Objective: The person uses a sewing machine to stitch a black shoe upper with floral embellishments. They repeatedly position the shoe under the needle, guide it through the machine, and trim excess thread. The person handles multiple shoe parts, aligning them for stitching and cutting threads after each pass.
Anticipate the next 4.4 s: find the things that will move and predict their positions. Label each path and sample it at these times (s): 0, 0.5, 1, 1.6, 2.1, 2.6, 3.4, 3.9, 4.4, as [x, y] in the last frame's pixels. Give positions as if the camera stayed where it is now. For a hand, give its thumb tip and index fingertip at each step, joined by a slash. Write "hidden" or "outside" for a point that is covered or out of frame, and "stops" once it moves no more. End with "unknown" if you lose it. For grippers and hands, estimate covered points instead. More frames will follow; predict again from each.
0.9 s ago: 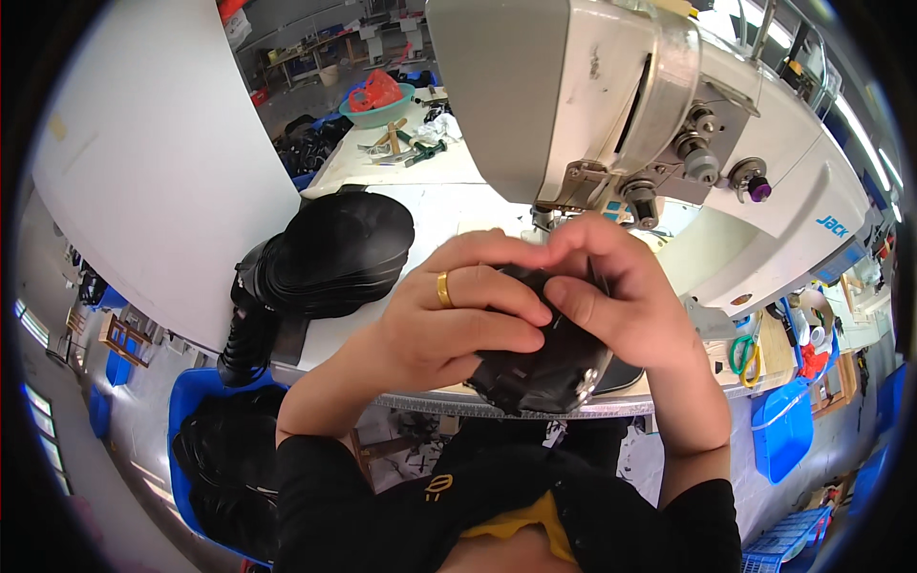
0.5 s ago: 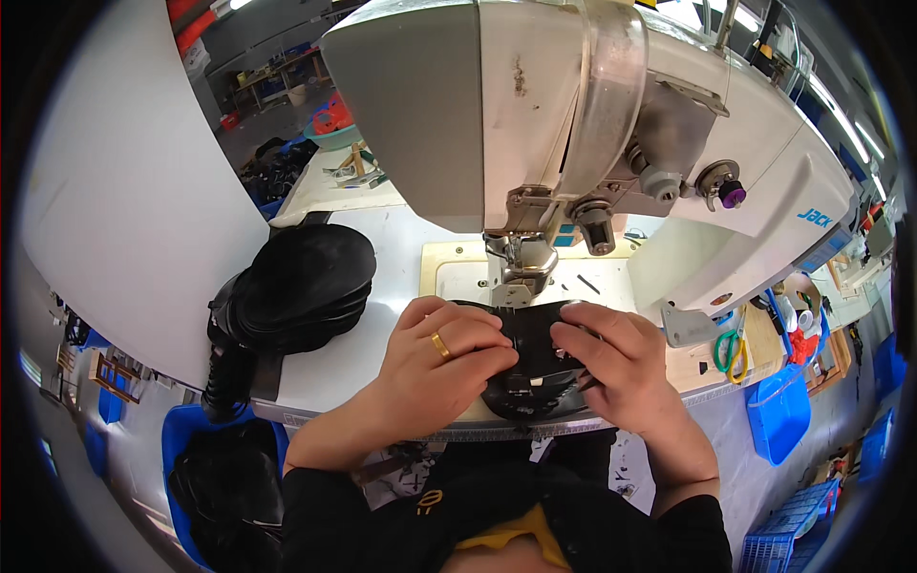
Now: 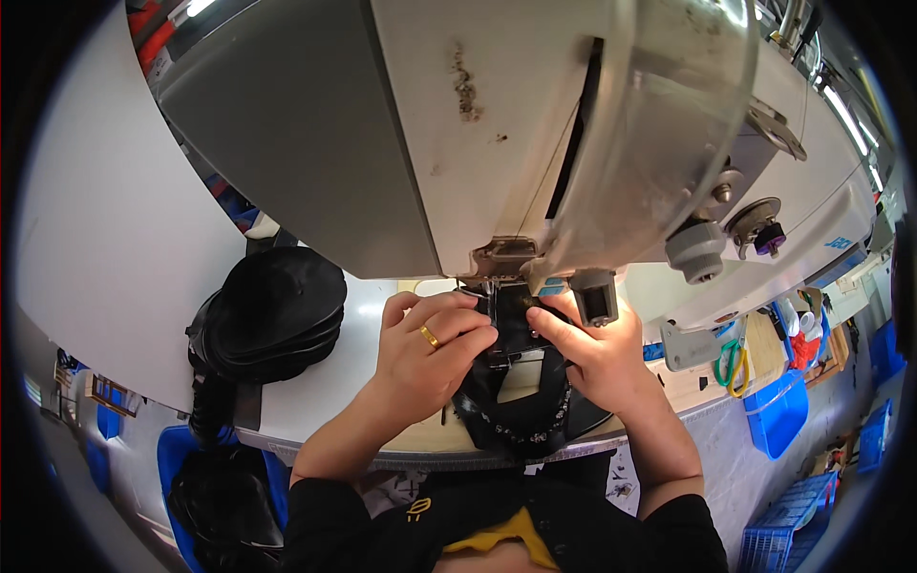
black shoe upper with floral embellishments: [513, 358] [515, 353] [515, 346] [508, 327] [509, 346] [508, 351] [478, 324] [475, 323] [470, 322]
small black thread snips: hidden hidden hidden hidden hidden hidden [536, 348] [533, 342] [512, 388]
left hand: [462, 347]/[489, 334] [478, 347]/[494, 338] [481, 338]/[493, 330] [476, 335]/[488, 320] [482, 318]/[485, 305] [476, 310]/[474, 298] [446, 289]/[437, 289] [437, 283]/[429, 287] [430, 299]/[437, 289]
right hand: [559, 339]/[537, 316] [563, 333]/[525, 306] [564, 319]/[528, 298] [564, 318]/[537, 296] [561, 307]/[547, 290] [551, 294]/[549, 286] [521, 334]/[503, 292] [523, 328]/[508, 295] [498, 365]/[499, 337]

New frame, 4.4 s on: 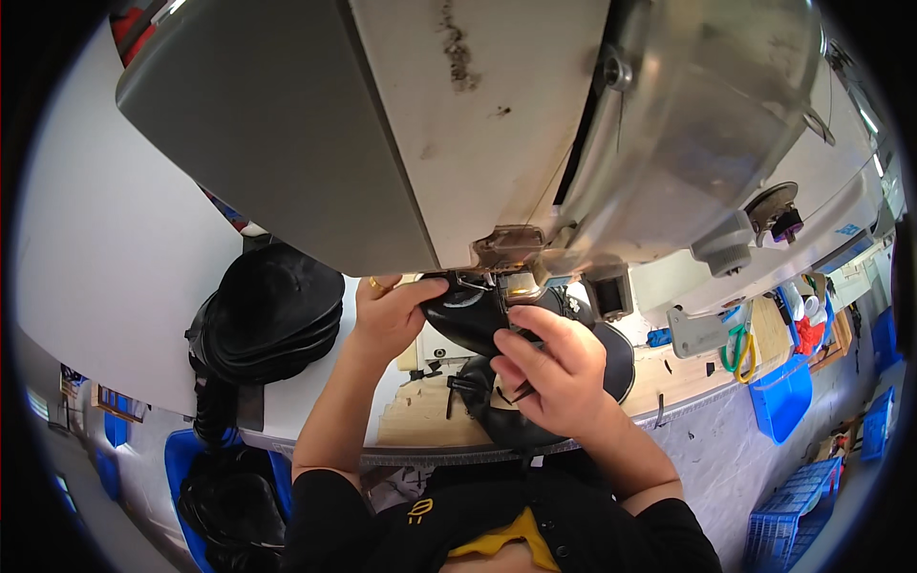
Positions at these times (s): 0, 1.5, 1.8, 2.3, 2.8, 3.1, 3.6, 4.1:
black shoe upper with floral embellishments: [473, 315] [509, 300] [521, 301] [521, 297] [517, 292] [540, 289] [405, 242] [295, 337]
plain black shoe upper with strap: [537, 425] [537, 425] [537, 425] [537, 425] [537, 425] [537, 425] [537, 425] [544, 395]
small black thread snips: [519, 384] hidden hidden hidden hidden hidden [602, 298] [585, 320]
left hand: [430, 292]/[436, 282] [471, 329]/[493, 311] [477, 331]/[500, 314] [468, 314]/[491, 305] [469, 305]/[485, 300] [463, 283]/[465, 284] [343, 215]/[337, 204] [236, 314]/[233, 306]
right hand: [503, 359]/[503, 331] [552, 328]/[535, 293] [563, 316]/[547, 278] [562, 315]/[546, 276] [566, 308]/[553, 274] [565, 292]/[556, 268] [588, 279]/[585, 272] [573, 322]/[565, 313]

